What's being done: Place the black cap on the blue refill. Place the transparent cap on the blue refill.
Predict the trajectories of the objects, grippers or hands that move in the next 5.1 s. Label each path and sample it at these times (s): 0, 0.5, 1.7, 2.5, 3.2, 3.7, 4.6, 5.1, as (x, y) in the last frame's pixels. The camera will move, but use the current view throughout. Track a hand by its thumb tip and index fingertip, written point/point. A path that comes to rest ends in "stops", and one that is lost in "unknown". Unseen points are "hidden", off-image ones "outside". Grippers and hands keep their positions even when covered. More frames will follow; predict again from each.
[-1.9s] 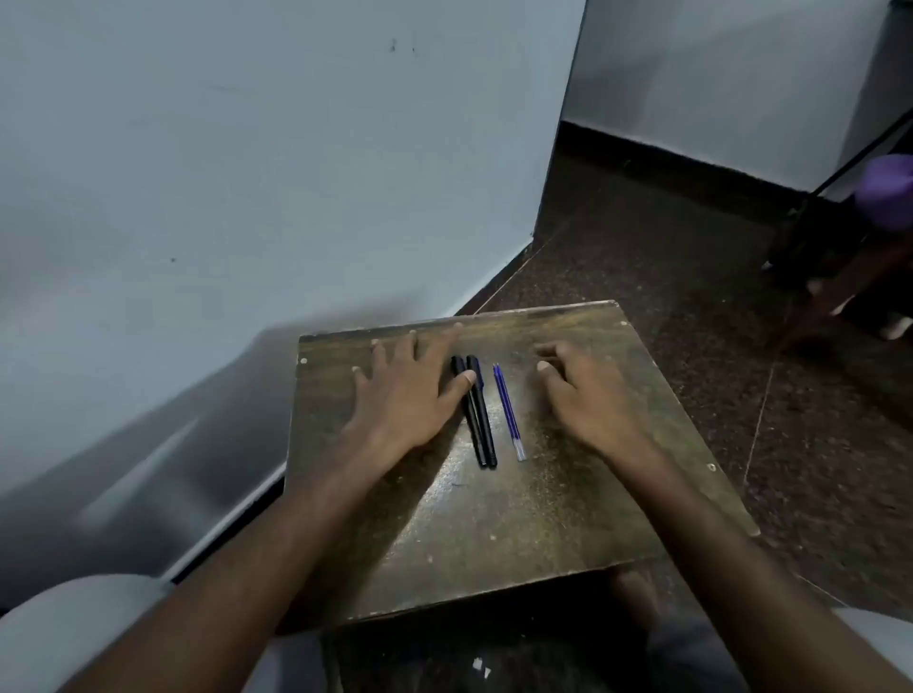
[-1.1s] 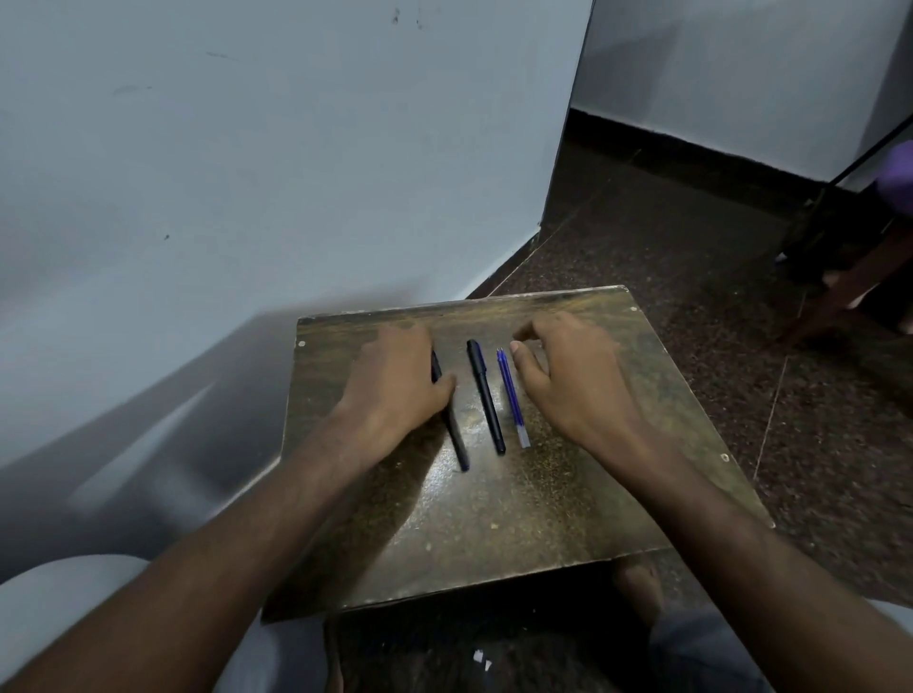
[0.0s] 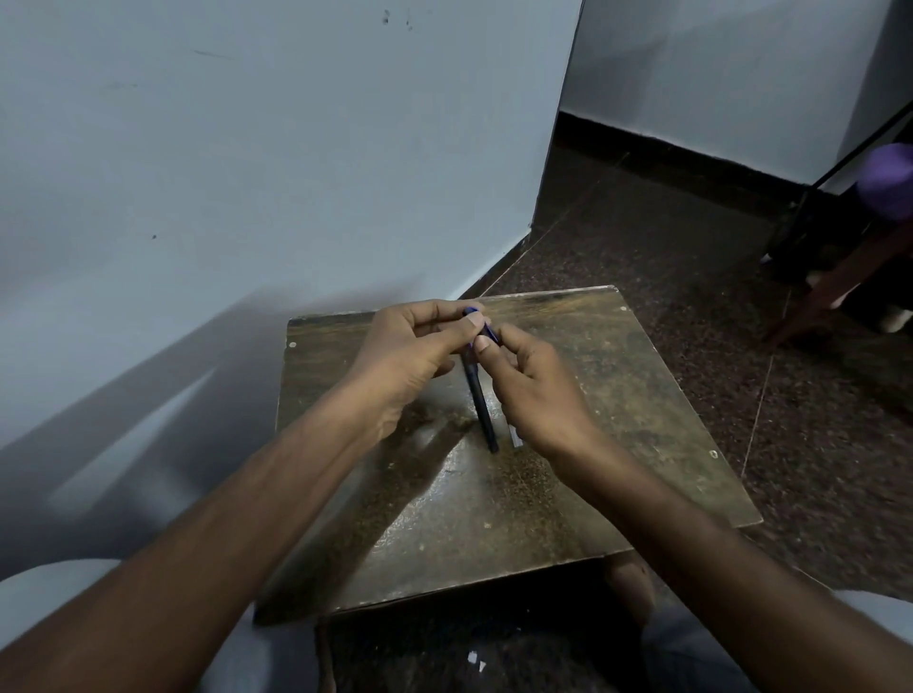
black pen barrel: (511, 374) (558, 411) (498, 409) (493, 419) (491, 418) (495, 425) (501, 416) (485, 415)
black pen cap with blue clip: (482, 327) (438, 366) hidden hidden (438, 374) (438, 374) hidden hidden
blue-tipped pen grip section: hidden (519, 342) (479, 337) (480, 346) (475, 344) (405, 320) (451, 417) (451, 417)
left hand: (477, 319)/(479, 315) (443, 350)/(439, 347) (493, 318)/(478, 326) (491, 338)/(484, 330) (480, 318)/(475, 335) (407, 312)/(400, 317) (471, 341)/(470, 356) (477, 344)/(478, 354)
right hand: (480, 334)/(459, 322) (534, 361)/(510, 375) (470, 392)/(487, 386) (463, 400)/(494, 394) (460, 398)/(489, 391) (460, 416)/(487, 405) (468, 395)/(495, 390) (462, 392)/(478, 372)

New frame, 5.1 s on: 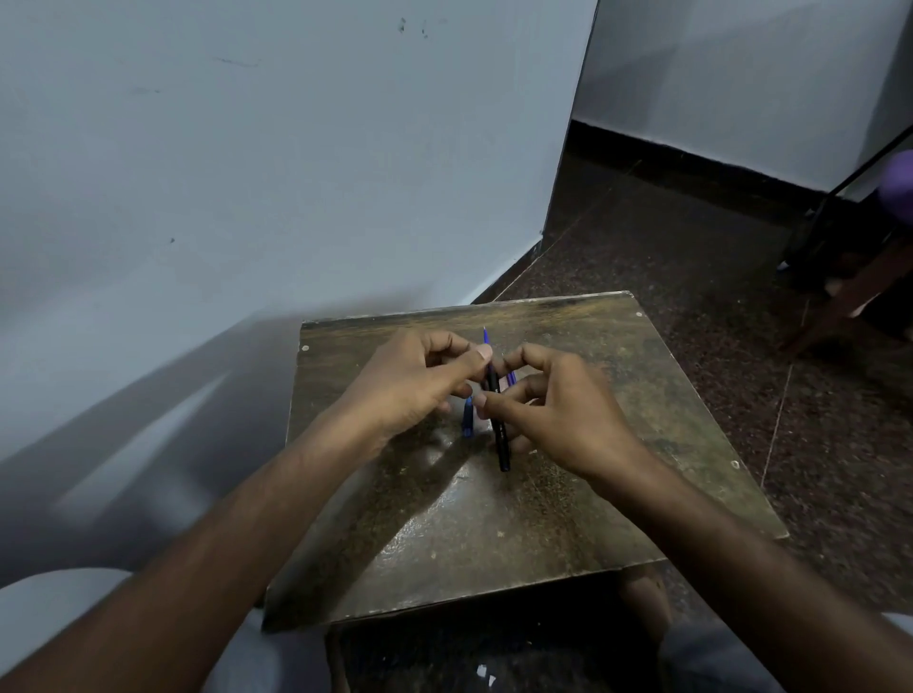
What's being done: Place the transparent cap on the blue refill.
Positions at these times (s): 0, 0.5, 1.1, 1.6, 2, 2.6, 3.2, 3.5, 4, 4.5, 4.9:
black pen barrel: (498, 420) (482, 401) (468, 387) (467, 385) (468, 387) (466, 386) (470, 389) (472, 394) (483, 394) stops
blue ink refill: (488, 350) (513, 337) (604, 380) (605, 383) (592, 380) stops
blue ink refill: hidden (523, 405) (523, 405) (523, 405) (523, 405) (521, 403) (545, 401) (539, 369) (547, 306) (549, 301) (519, 308)
left hand: (491, 348)/(492, 358) (501, 388)/(485, 384) (485, 368)/(470, 364) (483, 367)/(467, 365) (486, 370)/(469, 369) (484, 368)/(465, 368) (488, 372)/(470, 370) (492, 375)/(474, 374) (500, 383)/(486, 378) (495, 380)/(484, 376) (494, 377)/(489, 369)
right hand: (475, 396)/(491, 377) (495, 349)/(500, 355) (585, 361)/(604, 380) (586, 371)/(607, 377) (533, 383)/(550, 385) (518, 390)/(532, 396) (545, 393)/(560, 407) (536, 384)/(560, 400) (543, 303)/(550, 283) (538, 304)/(543, 291) (499, 335)/(493, 297)

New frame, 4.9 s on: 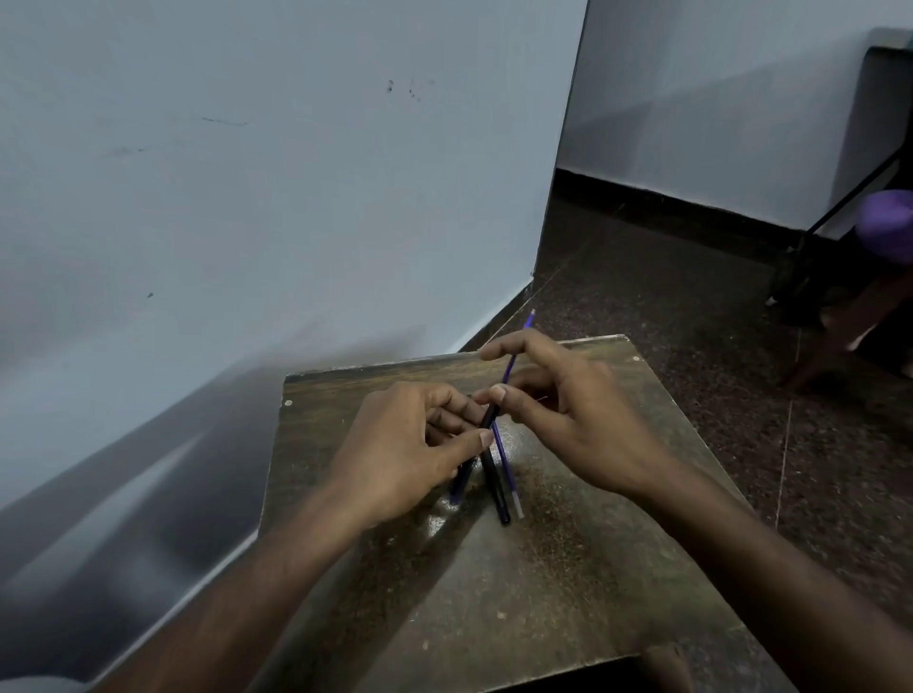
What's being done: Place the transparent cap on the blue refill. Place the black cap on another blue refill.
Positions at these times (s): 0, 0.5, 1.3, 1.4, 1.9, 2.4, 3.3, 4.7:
black pen barrel: (475, 447) (456, 417) (433, 410) (431, 408) (462, 436) (457, 442) (461, 446) (467, 449)
blue-tipped pen grip section: (456, 489) (456, 489) (450, 470) (453, 466) (546, 326) (529, 340) (499, 377) (491, 376)
blue ink refill: (512, 363) (464, 362) (443, 349) (442, 347) (491, 379) (492, 386) hidden hidden
left hand: (488, 433)/(483, 424) (464, 411)/(462, 399) (447, 399)/(438, 387) (445, 396)/(436, 387) (475, 425)/(474, 414) (477, 434)/(476, 420) (476, 426)/(486, 412) (480, 426)/(491, 415)
right hand: (492, 388)/(484, 348) (483, 397)/(485, 361) (445, 485)/(448, 451) (452, 475)/(453, 461) (552, 316)/(550, 318) (538, 332)/(535, 331) (497, 373)/(494, 372) (505, 363)/(487, 357)

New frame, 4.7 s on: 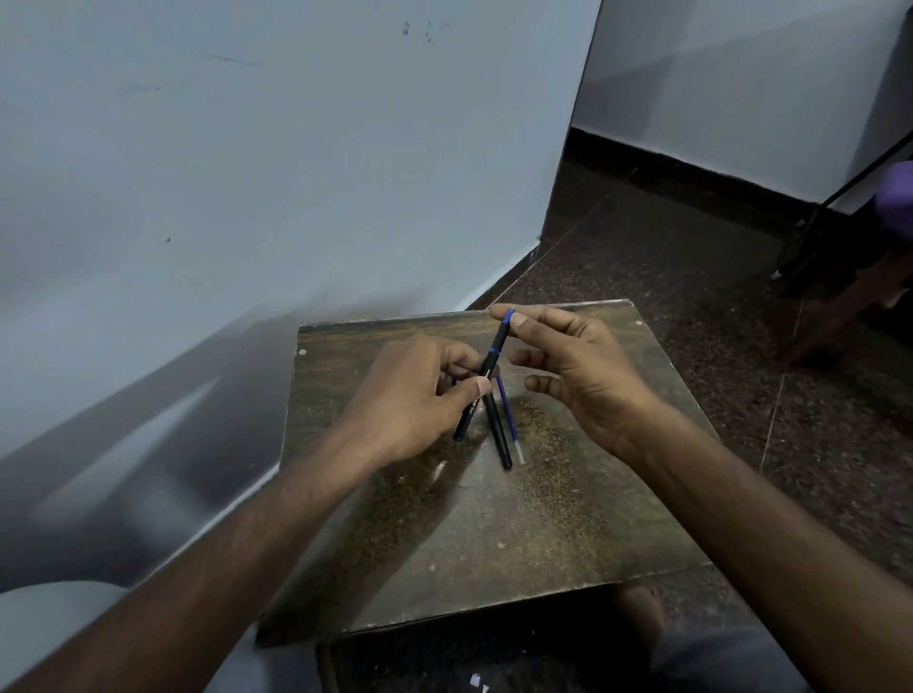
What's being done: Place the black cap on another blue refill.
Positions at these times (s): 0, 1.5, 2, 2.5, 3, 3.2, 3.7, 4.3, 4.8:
black pen barrel: (475, 400) (477, 403) (487, 404) (523, 404) (509, 421) (506, 435) (502, 436) (494, 434) (467, 418)
black pen cap with blue clip: hidden hidden hidden (450, 372) (432, 382) (435, 354) (454, 355) (467, 362) (448, 352)
blue-tipped pen grip section: (502, 332) (503, 341) (504, 329) (518, 339) (482, 358) (469, 372) (465, 374) hidden hidden
left hand: (488, 379)/(498, 370) (491, 380)/(501, 381) (496, 377)/(501, 372) (467, 374)/(457, 342) (444, 386)/(437, 368) (433, 345)/(436, 328) (451, 337)/(449, 322) (474, 338)/(465, 333) (463, 357)/(452, 318)
right hand: (515, 321)/(497, 315) (517, 314)/(493, 314) (497, 332)/(489, 348) (512, 336)/(501, 359) (487, 391)/(491, 381) (475, 411)/(492, 403) (475, 413)/(488, 408) (467, 403)/(481, 399) (488, 387)/(506, 390)

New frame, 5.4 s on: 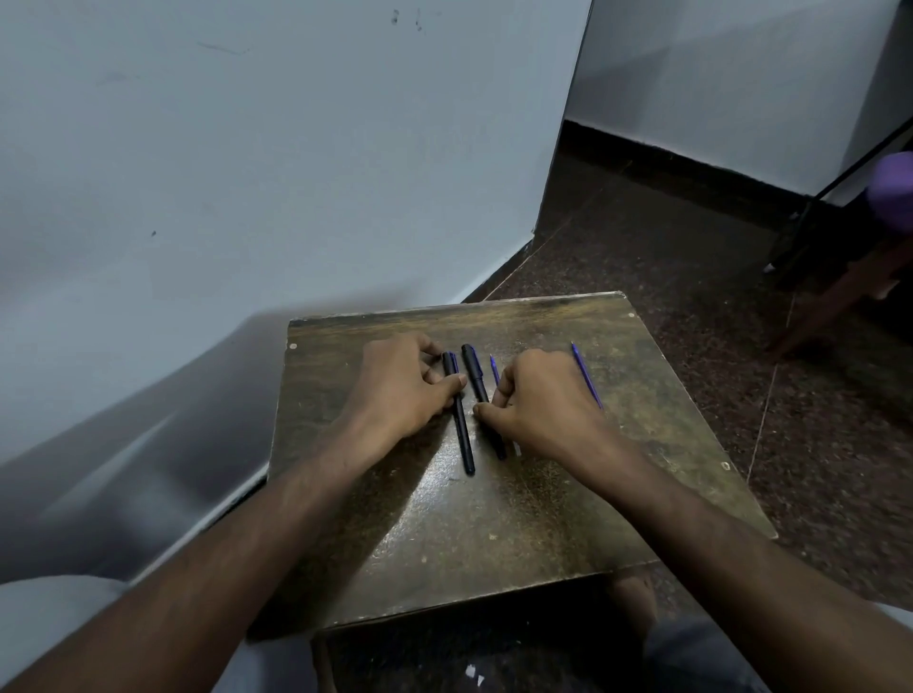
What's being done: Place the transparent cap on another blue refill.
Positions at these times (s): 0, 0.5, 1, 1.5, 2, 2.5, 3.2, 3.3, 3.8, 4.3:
black pen barrel: (489, 419) (477, 382) (466, 370) (450, 353) (379, 348) (404, 367) (500, 416) (497, 421) (482, 408) (486, 418)
black pen cap with blue clip: (472, 364) (456, 308) (498, 325) (488, 310) (437, 367) (440, 398) stops
blue-tipped pen grip section: hidden hidden hidden hidden (399, 290) (400, 293) (481, 340) (481, 346) (468, 333) (474, 342)
left hand: (464, 378)/(444, 351) (470, 329)/(476, 338) (484, 336)/(502, 360) (479, 318)/(494, 325) (400, 293)/(418, 308) (400, 292)/(413, 300) (482, 331)/(505, 330) (483, 334)/(501, 337) (488, 305)/(469, 337) (480, 329)/(486, 329)
right hand: (481, 402)/(501, 422) (465, 371)/(489, 382) (493, 322)/(488, 344) (483, 310)/(477, 324) (430, 362)/(450, 345) (423, 358)/(443, 370) (486, 389)/(466, 399) (483, 398)/(467, 402) (458, 386)/(468, 383) (454, 398)/(483, 397)

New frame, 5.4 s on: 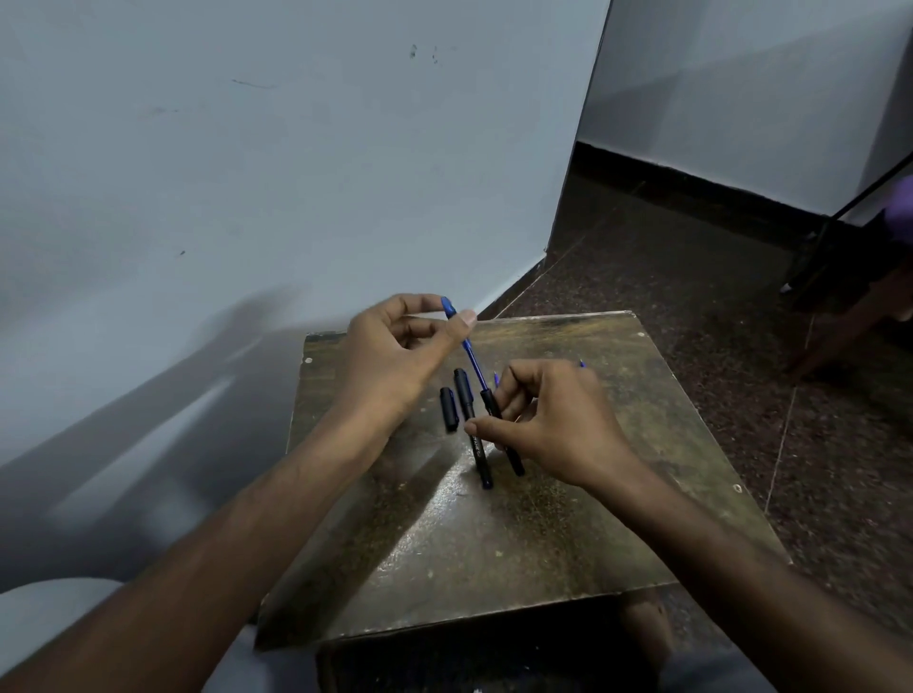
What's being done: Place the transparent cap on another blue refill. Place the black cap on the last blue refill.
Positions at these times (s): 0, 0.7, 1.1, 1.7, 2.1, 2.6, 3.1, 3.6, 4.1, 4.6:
blue ink refill: (510, 426) (510, 426) (510, 426) (510, 426) (510, 426) (510, 426) (510, 426) (511, 423) (515, 358) (527, 318)
black pen barrel: (504, 433) (523, 431) (506, 411) (481, 398) (474, 399) (479, 393) (475, 392) (462, 390) (459, 401) (466, 408)
blue-tipped pen grip section: (455, 319) (422, 419) hidden hidden hidden hidden hidden hidden hidden hidden
blue ink refill: (476, 367) (493, 377) (505, 348) (500, 342) (569, 303) (624, 392) (611, 407) (614, 418) (618, 430) (622, 443)
left hand: (470, 312)/(450, 307) (442, 397)/(414, 407) (453, 393)/(467, 382) (487, 401)/(487, 389) (482, 407)/(480, 396) (486, 397)/(476, 392) (480, 394)/(471, 391) (472, 388)/(460, 385) (473, 400)/(462, 395) (478, 406)/(468, 399)
right hand: (461, 430)/(500, 419) (482, 428)/(514, 420) (487, 384)/(492, 397) (489, 353)/(495, 361) (575, 289)/(572, 296) (610, 374)/(617, 386) (608, 386)/(618, 398) (494, 410)/(526, 424) (504, 366)/(523, 388) (525, 316)/(523, 333)

